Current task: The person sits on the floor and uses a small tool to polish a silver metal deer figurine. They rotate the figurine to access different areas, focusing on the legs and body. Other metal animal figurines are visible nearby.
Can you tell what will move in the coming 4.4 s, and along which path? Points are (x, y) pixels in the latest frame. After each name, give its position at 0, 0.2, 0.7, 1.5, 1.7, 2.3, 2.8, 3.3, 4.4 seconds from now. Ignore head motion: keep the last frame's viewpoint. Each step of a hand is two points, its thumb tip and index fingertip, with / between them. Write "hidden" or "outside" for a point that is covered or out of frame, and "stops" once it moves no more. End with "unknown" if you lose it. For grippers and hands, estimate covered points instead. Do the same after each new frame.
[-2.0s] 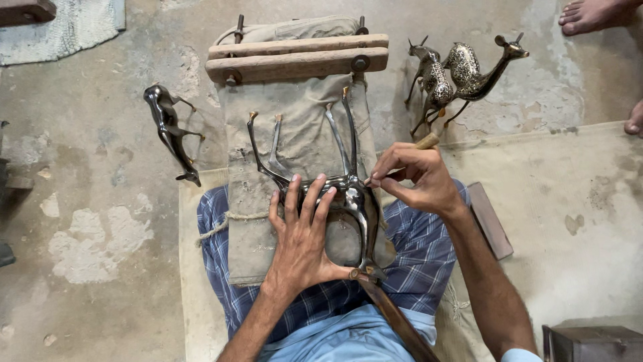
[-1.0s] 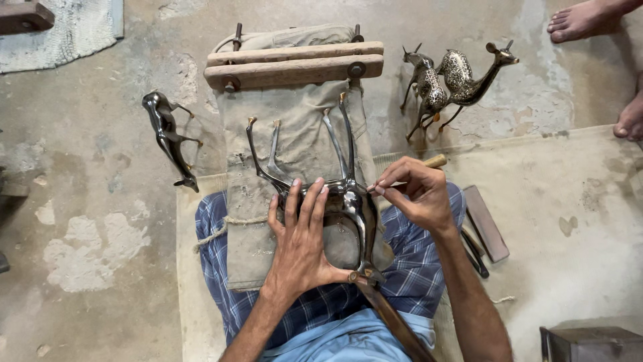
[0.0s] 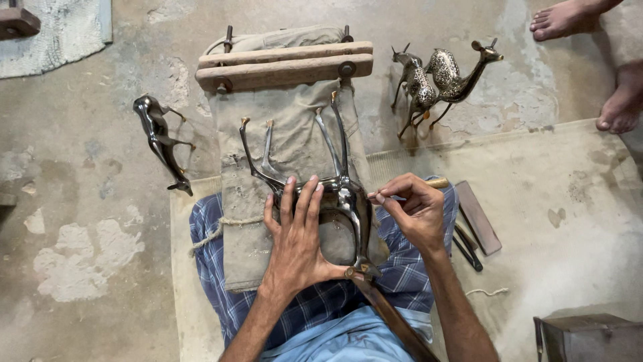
small wooden-handled polishing tool: (409, 190) (410, 192) (411, 204) (411, 225) (411, 230) (409, 247) (422, 198) (386, 163) (382, 158)
right hand: (383, 195)/(384, 193) (383, 197)/(384, 195) (383, 206)/(386, 205) (382, 221)/(385, 219) (382, 226)/(386, 223) (381, 243)/(384, 242) (393, 203)/(394, 198) (356, 181)/(357, 174) (357, 181)/(354, 174)

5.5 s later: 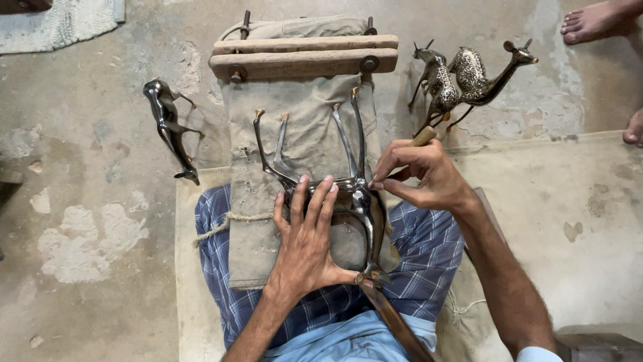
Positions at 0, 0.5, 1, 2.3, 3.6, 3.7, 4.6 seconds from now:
small wooden-handled polishing tool: (403, 158) (407, 162) (416, 171) (426, 193) (427, 224) (427, 222) (428, 238)
right hand: (380, 184)/(378, 180) (382, 186)/(381, 182) (390, 193)/(390, 189) (394, 199)/(397, 197) (396, 221)/(399, 219) (396, 219)/(400, 215) (396, 233)/(399, 231)

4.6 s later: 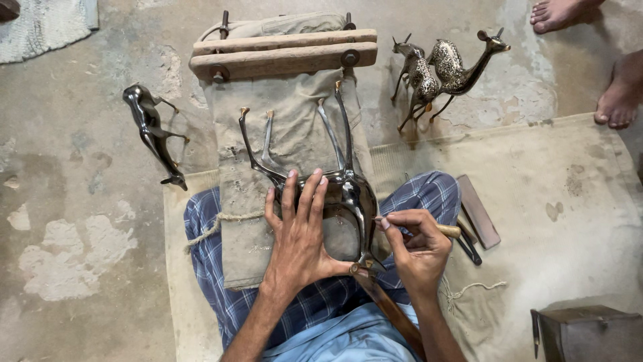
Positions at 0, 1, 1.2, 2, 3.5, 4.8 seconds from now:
small wooden-handled polishing tool: (418, 225) (402, 185) (375, 177) (359, 182) (378, 180) (403, 200)
right hand: (387, 223)/(390, 220) (374, 208)/(370, 200) (358, 205)/(348, 202) (355, 206)/(350, 202) (361, 205)/(354, 196) (372, 212)/(369, 204)

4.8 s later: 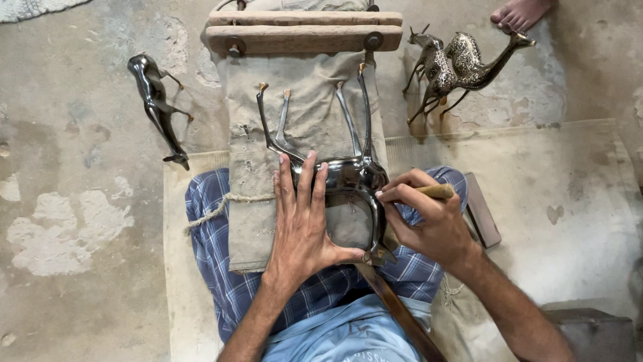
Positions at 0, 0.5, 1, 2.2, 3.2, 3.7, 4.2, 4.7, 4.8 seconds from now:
small wooden-handled polishing tool: (415, 193) (421, 197) (425, 212) (414, 180) (392, 166) (396, 169) (403, 173) (415, 181) (415, 181)
right hand: (382, 204)/(380, 196) (389, 204)/(387, 194) (391, 213)/(389, 204) (383, 198)/(382, 193) (375, 192)/(367, 186) (374, 194)/(369, 183) (377, 196)/(372, 185) (386, 201)/(382, 191) (385, 198)/(382, 187)

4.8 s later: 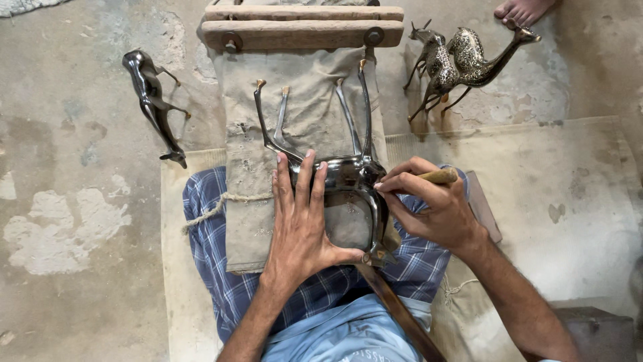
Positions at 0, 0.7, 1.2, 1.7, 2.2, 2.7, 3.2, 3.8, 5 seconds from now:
large dark silver metal deer figurine: (343, 173) (341, 174) (342, 173) (342, 174) (342, 174) (343, 173) (341, 173) (341, 172) (354, 165)
small wooden-handled polishing tool: (415, 180) (423, 193) (428, 201) (431, 213) (431, 220) (430, 233) (423, 220) (418, 220) (480, 208)
left hand: (362, 264)/(322, 164) (365, 264)/(320, 164) (364, 264)/(320, 163) (364, 265)/(319, 162) (363, 264)/(321, 162) (363, 264)/(321, 162) (361, 262)/(318, 162) (362, 262)/(319, 162) (367, 208)/(324, 174)
right hand: (384, 198)/(381, 186) (388, 201)/(388, 190) (393, 205)/(392, 196) (396, 216)/(397, 209) (397, 220)/(402, 215) (398, 232)/(402, 231) (393, 238)/(391, 235) (396, 243)/(392, 237) (440, 204)/(443, 205)

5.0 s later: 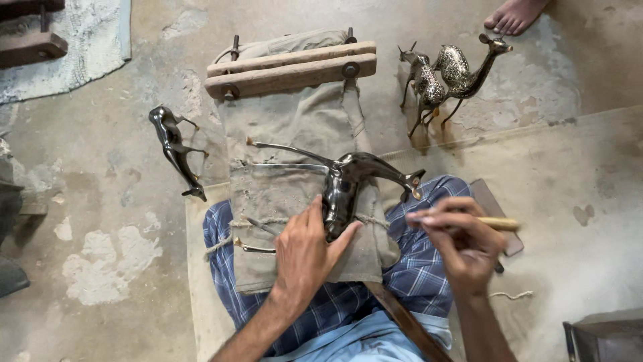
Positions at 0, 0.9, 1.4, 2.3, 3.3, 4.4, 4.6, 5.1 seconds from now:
large dark silver metal deer figurine: (343, 184) (338, 186) (338, 185) (337, 186) (337, 185) (338, 162) (331, 161) (293, 190)
small wooden-handled polishing tool: (465, 221) (397, 191) (396, 188) (397, 188) (399, 188) (476, 103) (446, 12) (310, 86)
left hand: (358, 226)/(316, 195) (351, 236)/(313, 213) (350, 236)/(311, 211) (350, 237)/(312, 212) (350, 237)/(312, 213) (361, 242)/(320, 205) (370, 242)/(340, 215) (292, 194)/(257, 104)
right hand: (425, 219)/(426, 220) (364, 185)/(367, 175) (363, 184)/(366, 177) (364, 189)/(366, 183) (366, 195)/(366, 189) (448, 124)/(437, 131) (364, 76)/(394, 98) (262, 140)/(273, 108)

